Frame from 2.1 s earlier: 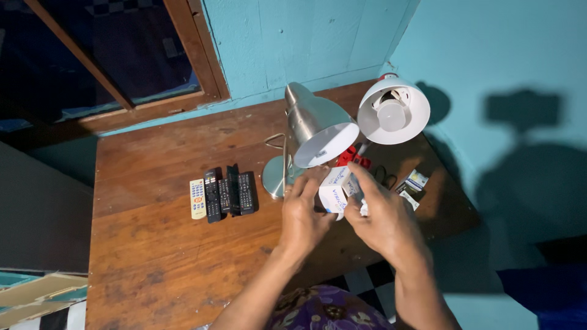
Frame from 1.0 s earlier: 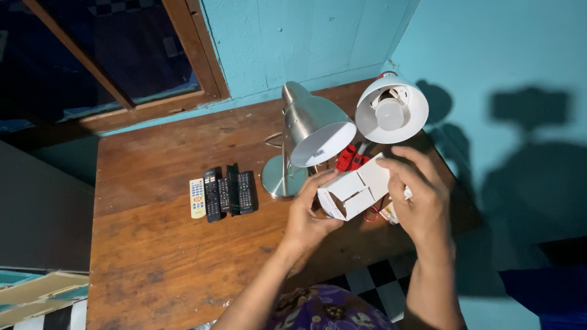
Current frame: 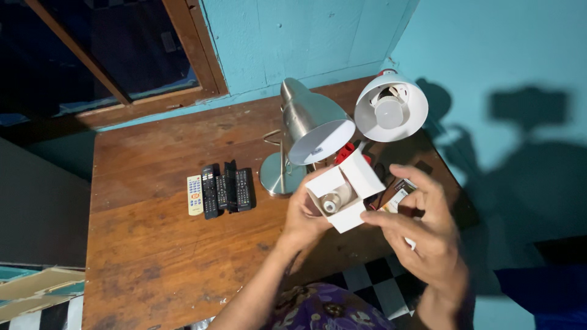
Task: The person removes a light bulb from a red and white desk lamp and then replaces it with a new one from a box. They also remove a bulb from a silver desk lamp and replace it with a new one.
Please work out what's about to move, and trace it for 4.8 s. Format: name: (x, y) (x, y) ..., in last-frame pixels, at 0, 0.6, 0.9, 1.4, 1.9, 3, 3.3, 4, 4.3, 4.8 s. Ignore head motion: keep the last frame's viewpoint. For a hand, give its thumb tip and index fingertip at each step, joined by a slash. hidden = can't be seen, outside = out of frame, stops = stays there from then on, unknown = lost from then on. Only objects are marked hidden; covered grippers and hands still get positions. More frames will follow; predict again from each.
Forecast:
white cardboard bulb box: (339, 195) (372, 190) (371, 189) (360, 195) (348, 197) (340, 191) (349, 225) (379, 209) (380, 204) (416, 145)
white LED bulb: (334, 199) (350, 212) (351, 210) hidden hidden (351, 180) (345, 189) (326, 183) (330, 187) (325, 177)
crumpled white tissue: (410, 243) (412, 267) (392, 239) (375, 219) (365, 199) (381, 211) (383, 202) (383, 206) (375, 207) (401, 221)
left hand: (350, 214)/(334, 169) (353, 218)/(342, 172) (350, 215)/(341, 171) (343, 212)/(341, 174) (334, 209)/(334, 172) (354, 220)/(336, 169) (362, 222)/(348, 174) (349, 190)/(332, 161) (351, 189)/(340, 169) (323, 167)/(326, 153)
right hand: (381, 220)/(369, 211) (375, 237)/(373, 224) (374, 218)/(366, 197) (354, 216)/(361, 158) (348, 193)/(363, 156) (366, 179)/(378, 157) (355, 188)/(362, 164) (347, 208)/(359, 161) (340, 216)/(344, 183) (373, 198)/(381, 168)

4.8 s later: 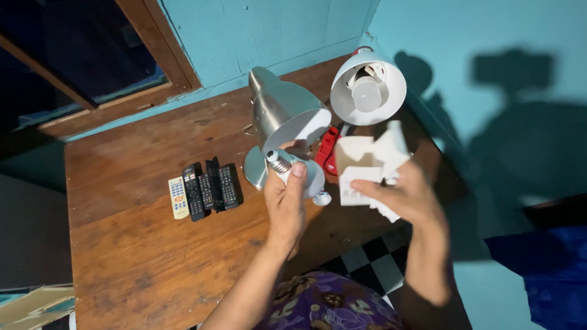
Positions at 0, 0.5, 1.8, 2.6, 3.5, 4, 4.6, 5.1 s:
white cardboard bulb box: (363, 171) (365, 173) (354, 193) stops
white LED bulb: (301, 174) (300, 172) (277, 178) (329, 154) (310, 135) (293, 109) (289, 107) (286, 105)
crumpled white tissue: (386, 209) (376, 203) (311, 208) (323, 232) stops
silver desk lamp: (285, 111) (285, 111) (285, 111) (285, 111) (280, 109) (276, 88) stops
left hand: (297, 165)/(300, 147) (294, 164)/(307, 157) (267, 169)/(286, 164) (292, 160)/(296, 137) (258, 116)/(256, 116) (251, 92)/(257, 86) (256, 93)/(263, 92) (257, 97)/(270, 94)
right hand: (356, 189)/(361, 155) (357, 183)/(378, 157) (306, 197)/(307, 188) (324, 180)/(335, 132) (302, 141)/(311, 121) (278, 120)/(300, 90) (279, 116)/(295, 87) (277, 115)/(296, 85)

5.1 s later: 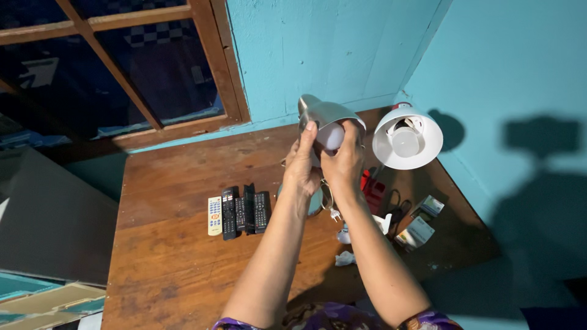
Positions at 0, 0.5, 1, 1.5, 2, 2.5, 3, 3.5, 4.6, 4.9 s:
left hand: (309, 126)/(318, 126) (309, 128)/(315, 130) (315, 131)/(314, 136) (312, 131)/(316, 131) (314, 133)/(313, 138) (311, 132)/(316, 134) (312, 133)/(314, 135) (311, 134)/(317, 134) stops
right hand: (322, 144)/(343, 121) (323, 152)/(339, 126) (325, 143)/(342, 129) (324, 148)/(349, 127) (326, 143)/(336, 134) (322, 147)/(344, 132) (325, 145)/(342, 133) (321, 149)/(342, 129) (326, 154)/(345, 135) (328, 149)/(347, 135)

